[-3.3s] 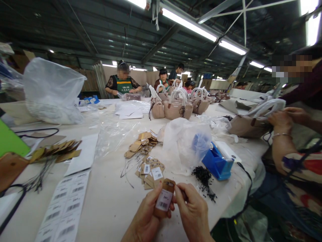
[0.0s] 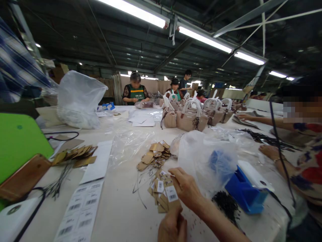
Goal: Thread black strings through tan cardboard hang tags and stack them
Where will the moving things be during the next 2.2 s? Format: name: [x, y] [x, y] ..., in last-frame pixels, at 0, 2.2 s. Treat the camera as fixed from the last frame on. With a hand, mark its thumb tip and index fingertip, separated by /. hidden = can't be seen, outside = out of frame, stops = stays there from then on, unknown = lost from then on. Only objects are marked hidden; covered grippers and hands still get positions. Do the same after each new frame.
rectangular tan hang tag with barcode label: [172, 195] [176, 225]
left hand: [179, 217]/[182, 208] [170, 201]/[179, 200]
right hand: [174, 179]/[167, 175] outside

